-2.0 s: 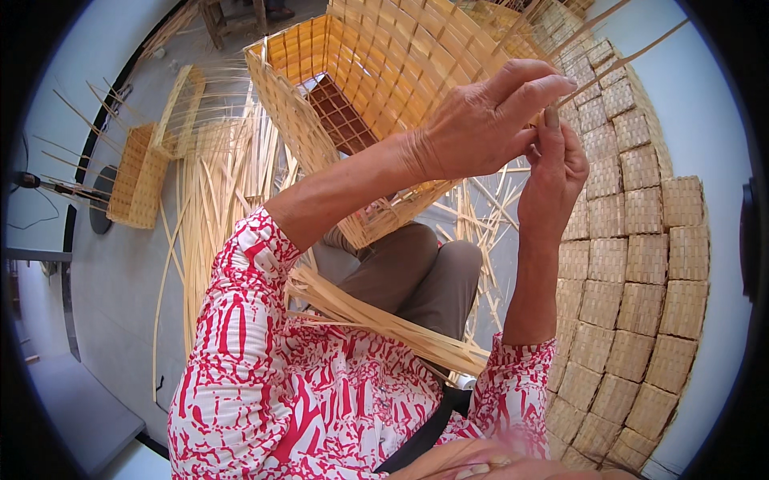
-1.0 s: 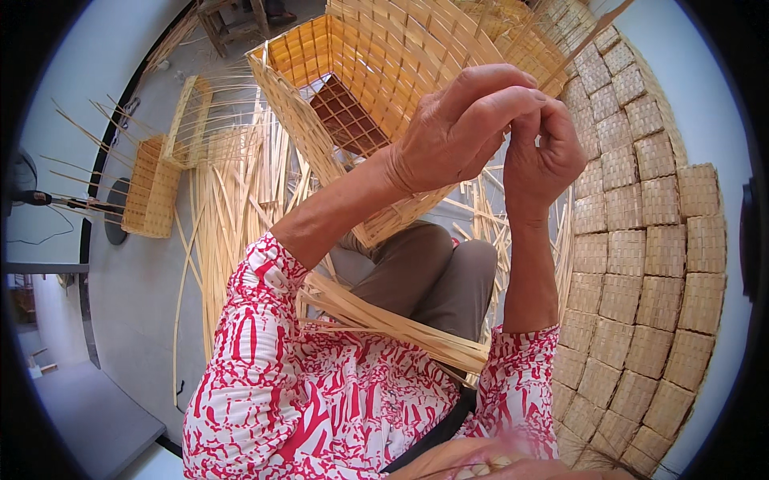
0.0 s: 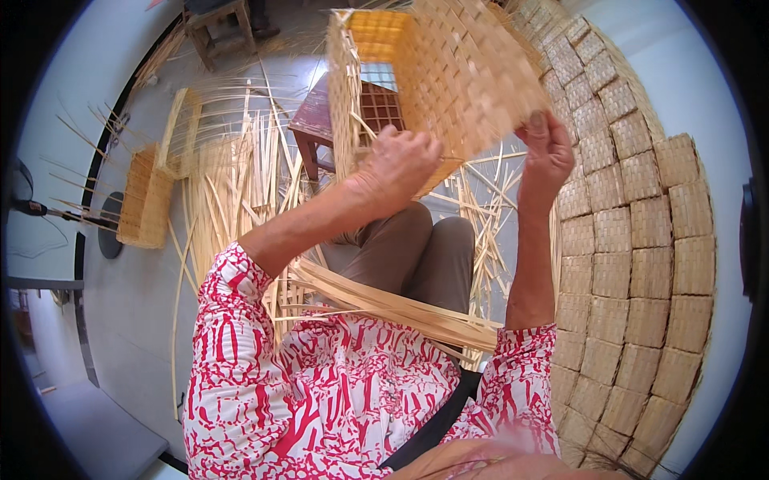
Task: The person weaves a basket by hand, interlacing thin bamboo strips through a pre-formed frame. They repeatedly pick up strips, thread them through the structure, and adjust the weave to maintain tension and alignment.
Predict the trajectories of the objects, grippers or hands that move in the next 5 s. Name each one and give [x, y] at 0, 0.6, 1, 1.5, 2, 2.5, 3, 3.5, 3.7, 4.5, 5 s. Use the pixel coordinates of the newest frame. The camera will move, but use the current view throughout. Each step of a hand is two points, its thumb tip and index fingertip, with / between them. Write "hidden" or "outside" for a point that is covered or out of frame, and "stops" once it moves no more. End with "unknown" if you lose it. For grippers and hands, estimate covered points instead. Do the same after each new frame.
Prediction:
woven bamboo basket: [427, 84] [367, 66] [365, 61] [383, 72] [375, 79] [380, 79] [382, 85] [381, 95] [380, 86] [381, 109] [366, 71]
thin bamboo weaving strip: hidden hidden [343, 70] [404, 18] [445, 30] [444, 32] [462, 40] hidden hidden hidden [449, 58]
left hand: [410, 165]/[425, 152] [241, 96]/[225, 76] [310, 85]/[312, 72] [367, 5]/outside [430, 12]/outside outside [455, 5]/[449, 9] [509, 65]/[520, 61] [500, 67]/[511, 61] [483, 74]/[484, 63] [416, 65]/[412, 61]
right hand: [537, 116]/[532, 110] [523, 140]/[528, 126] [514, 42]/[500, 33] [525, 72]/[514, 69] [515, 71]/[504, 67] [515, 72]/[503, 67] [504, 69]/[493, 63] [506, 72]/[492, 60] [501, 72]/[485, 63] [497, 59]/[484, 59] [499, 61]/[486, 56]

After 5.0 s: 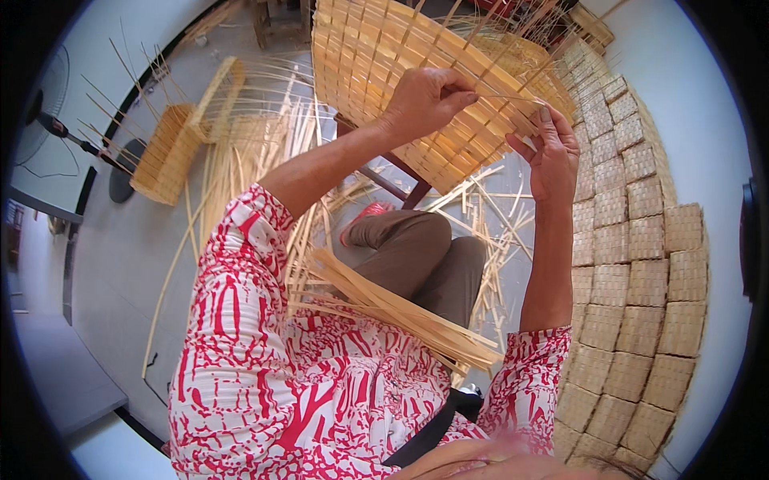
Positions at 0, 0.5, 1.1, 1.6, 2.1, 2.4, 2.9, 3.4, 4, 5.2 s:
woven bamboo basket: [427, 90] [405, 96] [403, 94] [403, 97] [420, 121] [419, 130] [419, 136] [425, 117] [435, 120] [423, 104]
short bamboo strip offcut: hidden [483, 96] [490, 85] [498, 104] [398, 249] stops
left hand: [473, 96]/[469, 92] [464, 96]/[459, 89] [487, 89]/[489, 86] [470, 123]/[481, 117] [506, 69]/[498, 72] [500, 75]/[489, 78] [505, 82]/[494, 83] [505, 74]/[500, 75] [518, 78]/[516, 92] [496, 70]/[493, 77]
right hand: [545, 110]/[534, 102] [503, 101]/[496, 89] [499, 106]/[490, 88] [506, 109]/[509, 107] [513, 98]/[517, 99] [513, 98]/[515, 101] [508, 100]/[513, 96] [483, 143]/[472, 129] [549, 86]/[528, 69] [531, 140]/[522, 131]

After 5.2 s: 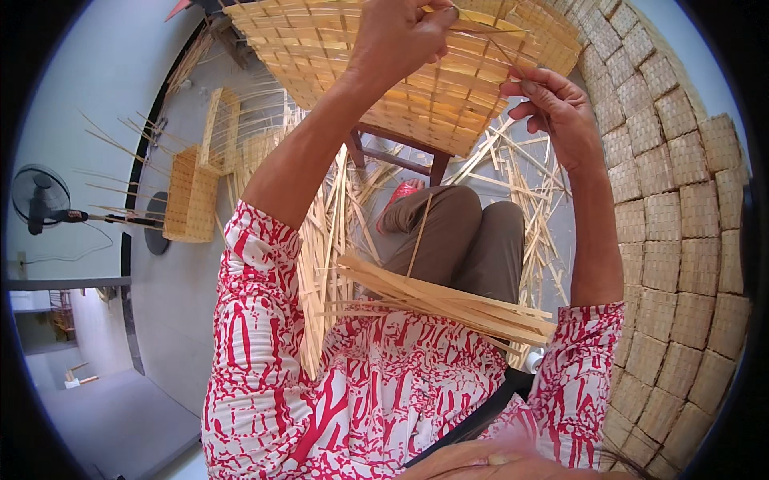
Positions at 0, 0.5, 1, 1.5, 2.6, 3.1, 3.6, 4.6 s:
woven bamboo basket: [390, 82] [378, 64] [364, 56] [366, 63] [371, 61] [370, 67] [411, 62] [381, 91]
thin bamboo weaving strip: [481, 32] [523, 71] [517, 74] hidden hidden hidden hidden hidden
left hand: [452, 17]/[452, 25] [508, 72]/[514, 66] [500, 85]/[498, 72] [503, 60]/[505, 50] [478, 44]/[472, 34] [468, 57]/[494, 51] [399, 84]/[411, 73] [401, 75]/[413, 64]
right hand: [525, 81]/[512, 73] [530, 82]/[523, 74] [534, 108]/[521, 79] [502, 136]/[505, 114] [517, 57]/[502, 48] [510, 61]/[492, 51] [568, 61]/[557, 51] [466, 132]/[480, 111]

